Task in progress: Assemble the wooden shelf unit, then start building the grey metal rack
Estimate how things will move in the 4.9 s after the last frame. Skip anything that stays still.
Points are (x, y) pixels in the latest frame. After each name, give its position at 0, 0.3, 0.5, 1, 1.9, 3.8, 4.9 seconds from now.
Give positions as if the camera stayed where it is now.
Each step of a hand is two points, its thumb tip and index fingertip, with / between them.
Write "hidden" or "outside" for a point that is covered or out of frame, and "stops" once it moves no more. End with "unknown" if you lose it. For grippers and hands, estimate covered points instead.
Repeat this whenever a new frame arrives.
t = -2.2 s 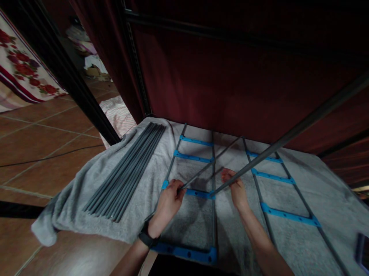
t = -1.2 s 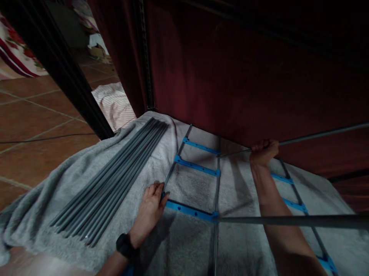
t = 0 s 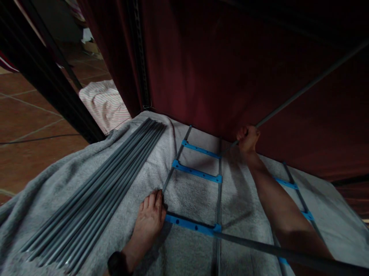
grey metal rod: (277, 111) (274, 111) (275, 110) (274, 111) (274, 111) (294, 95) (294, 95)
grey metal rod: (288, 255) (288, 255) (288, 255) (288, 255) (288, 255) outside outside
left hand: (162, 205)/(162, 193) (162, 205)/(163, 192) (161, 205)/(163, 191) (161, 204)/(163, 192) (160, 206)/(163, 191) (212, 234)/(218, 229) (211, 233)/(217, 229)
right hand: (247, 123)/(248, 135) (242, 124)/(246, 136) (240, 128)/(246, 137) unknown

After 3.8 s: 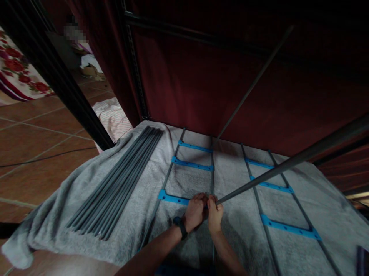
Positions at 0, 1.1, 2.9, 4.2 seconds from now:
grey metal rod: (280, 169) (284, 164) (268, 146) (247, 131)
right hand: (211, 196)/(210, 209) (210, 196)/(212, 207) (220, 159)/(217, 166) (209, 160)/(210, 166)

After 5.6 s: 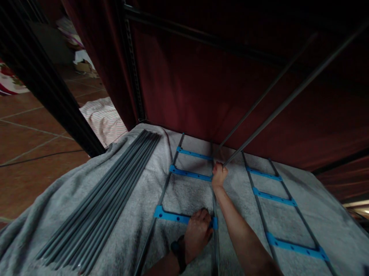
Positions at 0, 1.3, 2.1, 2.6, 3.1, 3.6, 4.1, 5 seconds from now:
grey ladder-like side frame with blue brackets: (187, 207) (187, 207) (168, 213) (116, 202) (120, 191) (122, 183) (125, 177) (125, 177)
grey ladder-like side frame with blue brackets: (290, 230) (290, 230) (290, 230) (290, 230) (290, 230) (290, 230) (286, 230) (340, 261)
grey metal rod: (259, 100) (259, 100) (283, 130) (227, 158) (215, 161) (209, 163) (205, 162) (205, 162)
grey metal rod: (274, 115) (270, 114) (297, 151) (238, 187) (225, 187) (217, 187) (223, 191) (203, 185)
left hand: (209, 231)/(212, 223) (164, 213)/(162, 202) (142, 217)/(136, 206) (88, 208)/(84, 191) unknown
right hand: (218, 163)/(217, 170) (218, 195)/(219, 189) unknown

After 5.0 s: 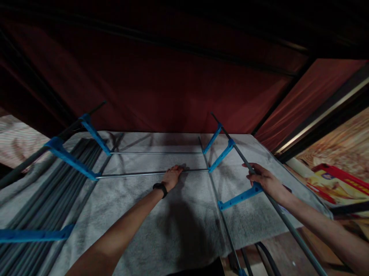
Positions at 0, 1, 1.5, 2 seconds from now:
grey ladder-like side frame with blue brackets: (235, 184) (233, 188) (225, 195) (238, 195)
left hand: (176, 174)/(184, 171) (193, 176)/(197, 172) (194, 175)/(197, 176) (195, 176)/(198, 177)
right hand: (248, 176)/(242, 165) (235, 172)/(233, 169) (208, 169)/(208, 169) (211, 168)/(209, 173)

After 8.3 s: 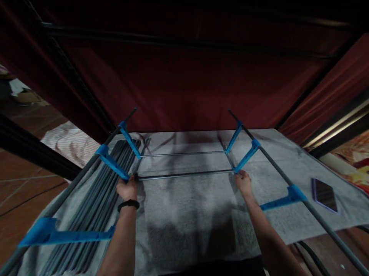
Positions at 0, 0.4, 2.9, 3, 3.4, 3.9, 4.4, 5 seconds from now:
grey ladder-like side frame with blue brackets: (95, 195) (109, 192) (109, 195) (109, 195) (111, 194) (76, 255) (70, 271) (75, 269)
grey ladder-like side frame with blue brackets: (268, 184) (273, 174) (274, 174) (274, 174) (276, 176) (313, 227) (321, 235) (321, 235)
grey metal rod: (183, 153) (188, 150) (190, 152) (190, 152) (190, 153) (192, 171) (192, 175) (191, 177)
grey metal rod: (186, 175) (192, 169) (194, 171) (194, 171) (194, 172) (195, 200) (196, 207) (196, 208)
left hand: (133, 176)/(132, 178) (141, 173)/(140, 175) (141, 175)/(141, 176) unknown
right hand: (237, 175)/(239, 172) (238, 163)/(238, 165) (240, 165)/(239, 166) (240, 165)/(239, 166) (240, 165)/(239, 166) (254, 190)/(252, 189) (258, 197)/(256, 194) (263, 204)/(264, 198)

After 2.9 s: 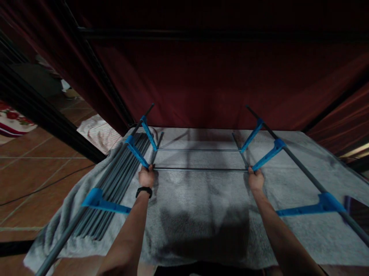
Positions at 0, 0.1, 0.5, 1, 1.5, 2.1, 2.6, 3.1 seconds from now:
grey ladder-like side frame with blue brackets: (122, 180) (122, 180) (123, 180) (94, 225) (89, 236) (92, 235) (94, 251) (101, 247)
grey ladder-like side frame with blue brackets: (291, 184) (291, 184) (294, 187) (334, 253) (344, 265) (343, 265) (310, 234) (310, 234)
grey metal rod: (198, 150) (199, 150) (198, 150) (198, 169) (197, 173) (196, 174) (199, 176) (203, 175)
grey metal rod: (201, 169) (201, 169) (200, 169) (198, 198) (198, 204) (198, 205) (205, 207) (205, 207)
right hand: (251, 168)/(250, 169) (251, 168)/(250, 170) (251, 168)/(250, 170) (264, 198)/(263, 196) (268, 206)/(267, 203) (272, 214)/(275, 208) (206, 184)/(201, 179) (189, 176)/(188, 175)

